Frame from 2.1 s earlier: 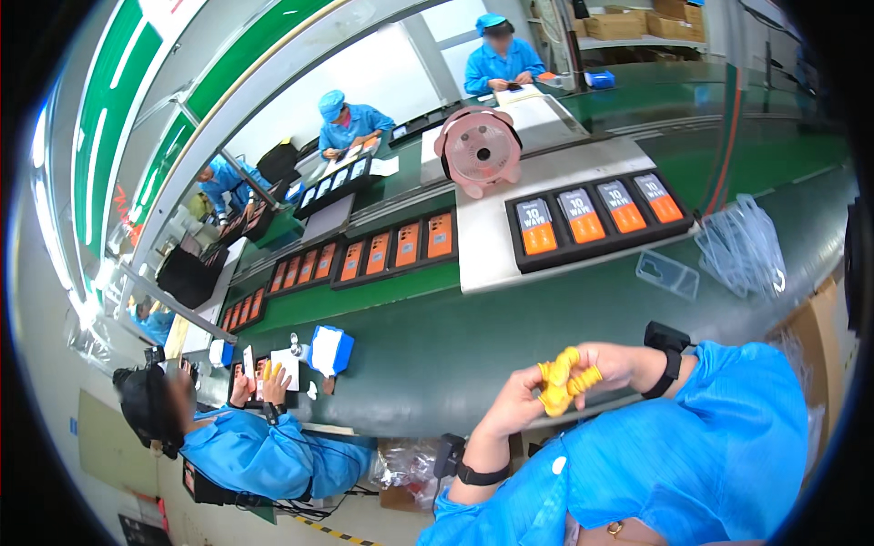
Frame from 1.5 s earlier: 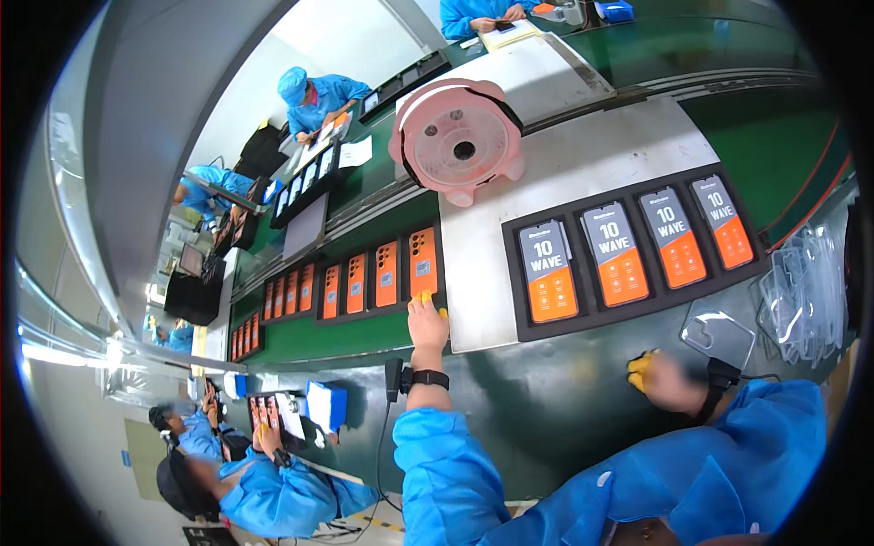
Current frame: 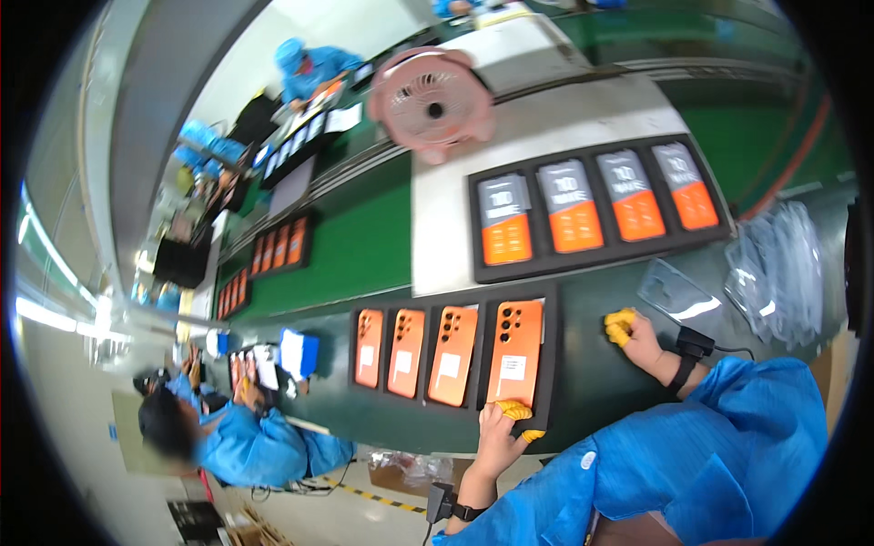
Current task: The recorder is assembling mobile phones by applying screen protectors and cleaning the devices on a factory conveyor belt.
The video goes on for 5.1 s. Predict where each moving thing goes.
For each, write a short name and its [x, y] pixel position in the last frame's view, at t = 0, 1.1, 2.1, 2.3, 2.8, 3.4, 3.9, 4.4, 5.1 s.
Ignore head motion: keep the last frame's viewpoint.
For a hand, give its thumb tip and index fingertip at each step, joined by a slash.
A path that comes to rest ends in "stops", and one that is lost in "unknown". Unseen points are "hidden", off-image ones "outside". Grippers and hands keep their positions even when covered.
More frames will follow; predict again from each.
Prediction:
black foam phone tray: [451, 355] [491, 361] stops
orange smartphone: [515, 355] [561, 346] [683, 365] [674, 401] [673, 402] [656, 398] [630, 393] [563, 363] [573, 367]
orange smartphone: [452, 355] [502, 377] stops
orange smartphone: [406, 354] [447, 388] stops
orange smartphone: [367, 348] [401, 395] stops
clear phone case: [679, 292] [668, 368] [659, 397] [658, 390] [672, 404] [656, 399] [630, 393] [563, 363] [573, 367]
left hand: [538, 431]/[529, 410] [555, 362]/[529, 358] [632, 407]/[634, 359] [631, 408]/[638, 368] [645, 432]/[625, 385] [630, 408]/[618, 398] [633, 428]/[626, 390] [553, 383]/[554, 385] [501, 388]/[472, 393]
right hand: [608, 333]/[607, 324] [685, 342]/[684, 334] [680, 357]/[677, 345] [673, 401]/[675, 387] [658, 420]/[667, 359] [653, 410]/[662, 358] [627, 418]/[633, 381] [621, 377]/[633, 341] [745, 301]/[755, 287]

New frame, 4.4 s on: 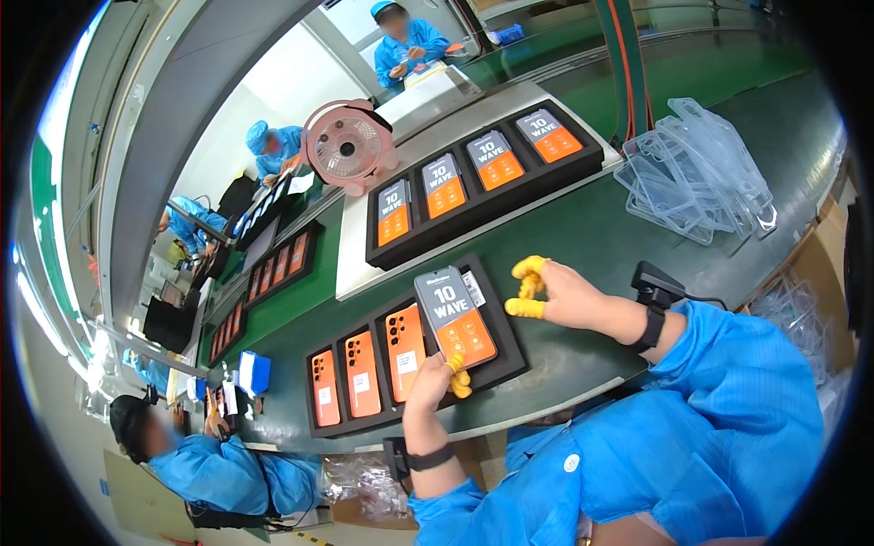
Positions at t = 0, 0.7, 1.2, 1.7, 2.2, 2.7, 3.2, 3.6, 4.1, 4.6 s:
orange smartphone: [407, 352] [407, 352] [413, 345] [555, 297] [596, 339] [595, 338] [569, 335] [561, 334] [569, 336] [552, 327]
clear phone case: hidden [655, 188] [608, 325] [625, 298] [584, 334] [590, 337] [571, 337] [562, 333] [572, 335] [553, 326]
left hand: [459, 350]/[467, 357] [420, 373]/[394, 384] [411, 359]/[397, 364] [549, 336]/[544, 327] [575, 381]/[547, 324] [571, 375]/[544, 327] [563, 383]/[512, 326] [567, 372]/[536, 344] [563, 359]/[539, 349] [530, 353]/[517, 344]
right hand: [512, 312]/[522, 277] [660, 210]/[663, 191] [652, 295]/[640, 293] [555, 294]/[546, 277] [616, 349]/[600, 309] [616, 362]/[589, 325] [586, 369]/[556, 299] [564, 361]/[565, 284] [558, 342]/[539, 292] [570, 335]/[570, 301]

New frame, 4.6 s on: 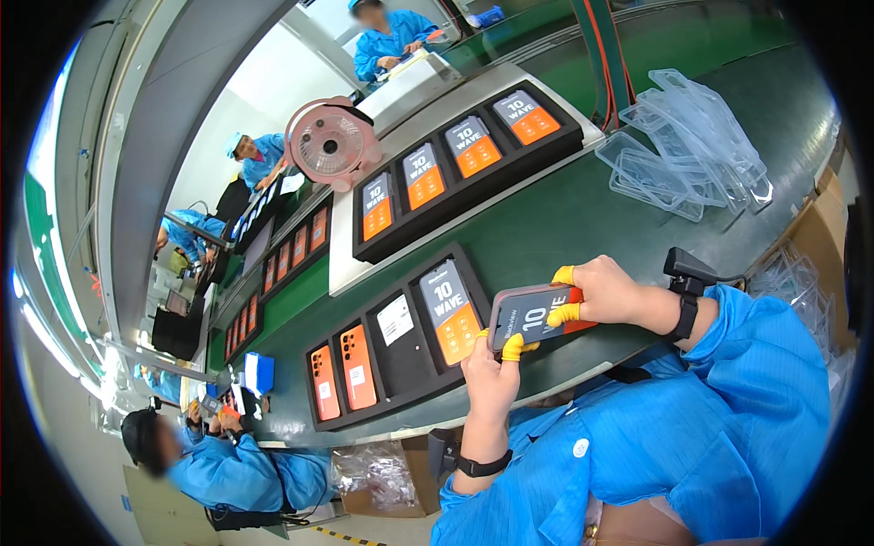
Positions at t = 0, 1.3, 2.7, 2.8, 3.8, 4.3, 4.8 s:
orange smartphone: [541, 313] [399, 327] [401, 345] stops
orange smartphone: [358, 367] [358, 367] [358, 367] [358, 367] [354, 365] [538, 275] [579, 320]
clear phone case: [541, 313] [405, 325] [402, 344] [402, 344] [402, 344] hidden hidden
clear phone case: hidden hidden [624, 173] [625, 183] [579, 327] [579, 327] [585, 317]
left hand: [516, 341]/[504, 332] [395, 371]/[414, 378] [355, 369]/[351, 379] [346, 374]/[342, 385] [343, 378]/[345, 385] [531, 330]/[510, 309] [549, 350]/[528, 302]
right hand: [557, 321]/[556, 286] [418, 341]/[428, 321] [650, 187]/[648, 174] [649, 189]/[647, 177] [605, 300]/[607, 282] [543, 285]/[546, 272] [594, 345]/[587, 281]

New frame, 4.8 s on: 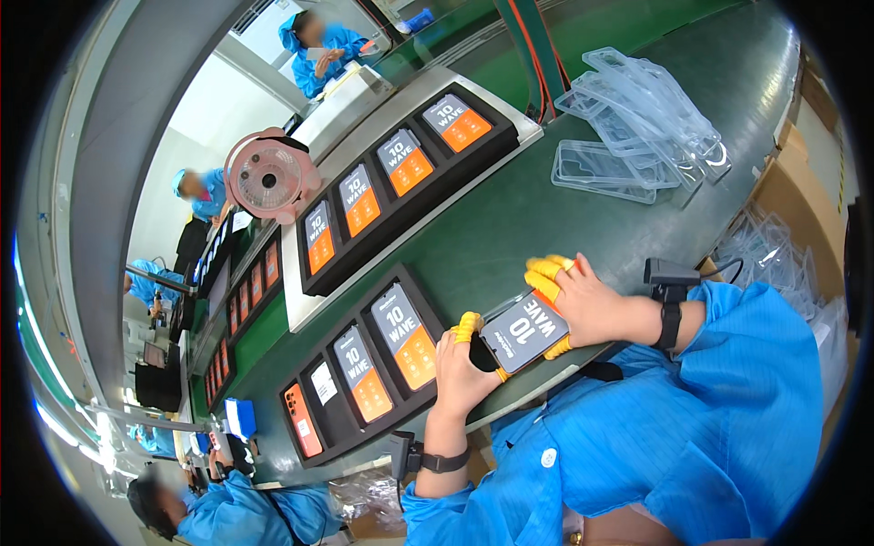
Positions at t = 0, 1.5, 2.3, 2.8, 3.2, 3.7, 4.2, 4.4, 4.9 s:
orange smartphone: [533, 328] [498, 337] [393, 396] [316, 412] [327, 404] stops
orange smartphone: [302, 420] [302, 420] [302, 420] [302, 420] [302, 420] [302, 420] [305, 416] [302, 418] [271, 410]
clear phone case: [533, 330] [497, 338] [391, 398] [320, 410] [330, 402] [329, 401] [329, 401] [329, 401] hidden
clear phone case: [605, 168] [605, 168] [605, 168] [605, 168] [597, 165] [600, 163] [549, 265] [538, 301] [516, 283]
clear phone case: hidden hidden hidden hidden hidden [604, 165] [553, 195] stops
left hand: [508, 360]/[477, 316] [483, 360]/[463, 357] [461, 393]/[449, 373] [321, 452]/[327, 438] [339, 434]/[343, 440] [324, 417]/[317, 428] [315, 437]/[309, 448] [308, 441]/[301, 448] [266, 423]/[272, 420]
right hand: [554, 348]/[536, 286] [513, 343]/[516, 302] [415, 416]/[390, 376] [406, 349]/[404, 310] [596, 180]/[595, 167] [594, 168]/[598, 151] [548, 237]/[531, 240] [516, 284]/[507, 256] [537, 328]/[536, 322]

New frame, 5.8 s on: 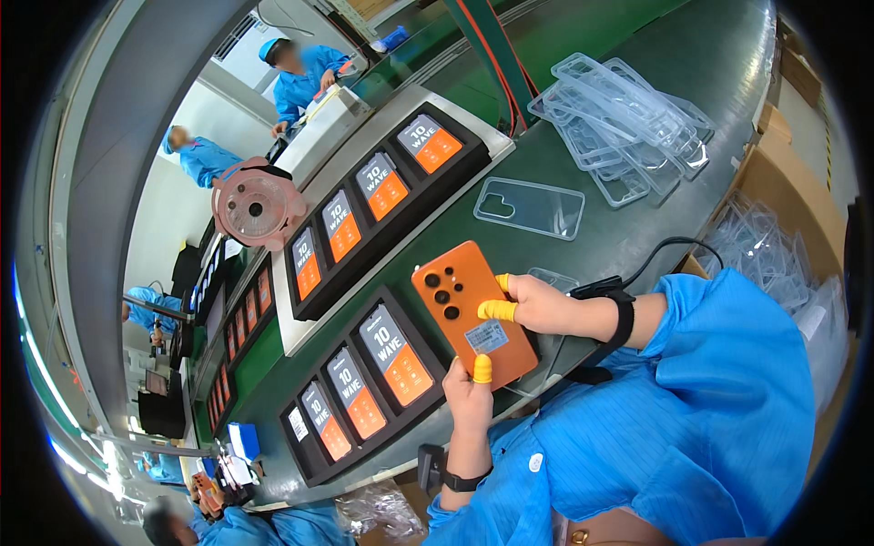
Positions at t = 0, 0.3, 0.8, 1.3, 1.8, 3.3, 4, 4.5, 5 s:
orange smartphone: [475, 315] [534, 335] [510, 347] [474, 364] [482, 359] [479, 369] [482, 350] [497, 325] [497, 317]
clear phone case: [541, 328] [525, 328] [513, 347] [480, 359] [484, 358] [477, 373] [483, 353] [496, 336] [501, 334]
left hand: [489, 357]/[478, 346] [544, 388]/[478, 358] [522, 391]/[448, 363] [477, 390]/[448, 374] [464, 388]/[446, 370] [447, 386]/[444, 375] [462, 356]/[455, 337] [479, 334]/[477, 327] [493, 343]/[484, 337]
right hand: [480, 314]/[483, 302] [561, 339]/[545, 332] [548, 364]/[496, 306] [505, 394]/[481, 313] [499, 354]/[484, 321] [504, 359]/[478, 355] [501, 347]/[484, 330] [515, 341]/[494, 325] [532, 338]/[519, 332]

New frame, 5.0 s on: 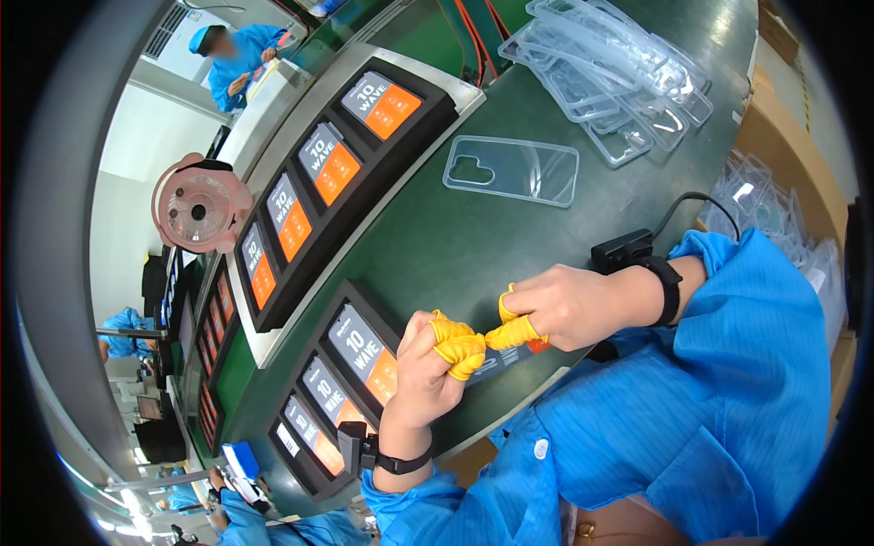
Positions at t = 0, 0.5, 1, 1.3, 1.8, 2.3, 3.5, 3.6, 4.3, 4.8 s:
orange smartphone: [498, 354] [500, 329] [479, 356] [487, 362] [491, 373] [509, 392] [519, 454] [520, 458] [515, 355] [499, 269]
clear phone case: [498, 354] [500, 329] [479, 356] [487, 362] [491, 373] [509, 392] [518, 452] [516, 452] [515, 355] [482, 277]
left hand: [486, 351]/[474, 344] [401, 397]/[377, 360] [438, 393]/[414, 358] [424, 390]/[413, 363] [415, 414]/[417, 383] [402, 438]/[417, 404] [405, 434]/[432, 414] [420, 416]/[447, 404] [527, 412]/[526, 384] [490, 312]/[491, 301]
right hand: [531, 337]/[516, 333] [523, 324]/[491, 290] [503, 349]/[478, 311] [501, 356]/[486, 329] [510, 365]/[491, 334] [521, 383]/[497, 370] [549, 455]/[505, 434] [554, 462]/[505, 442] [548, 352]/[502, 308] [508, 329]/[480, 237]

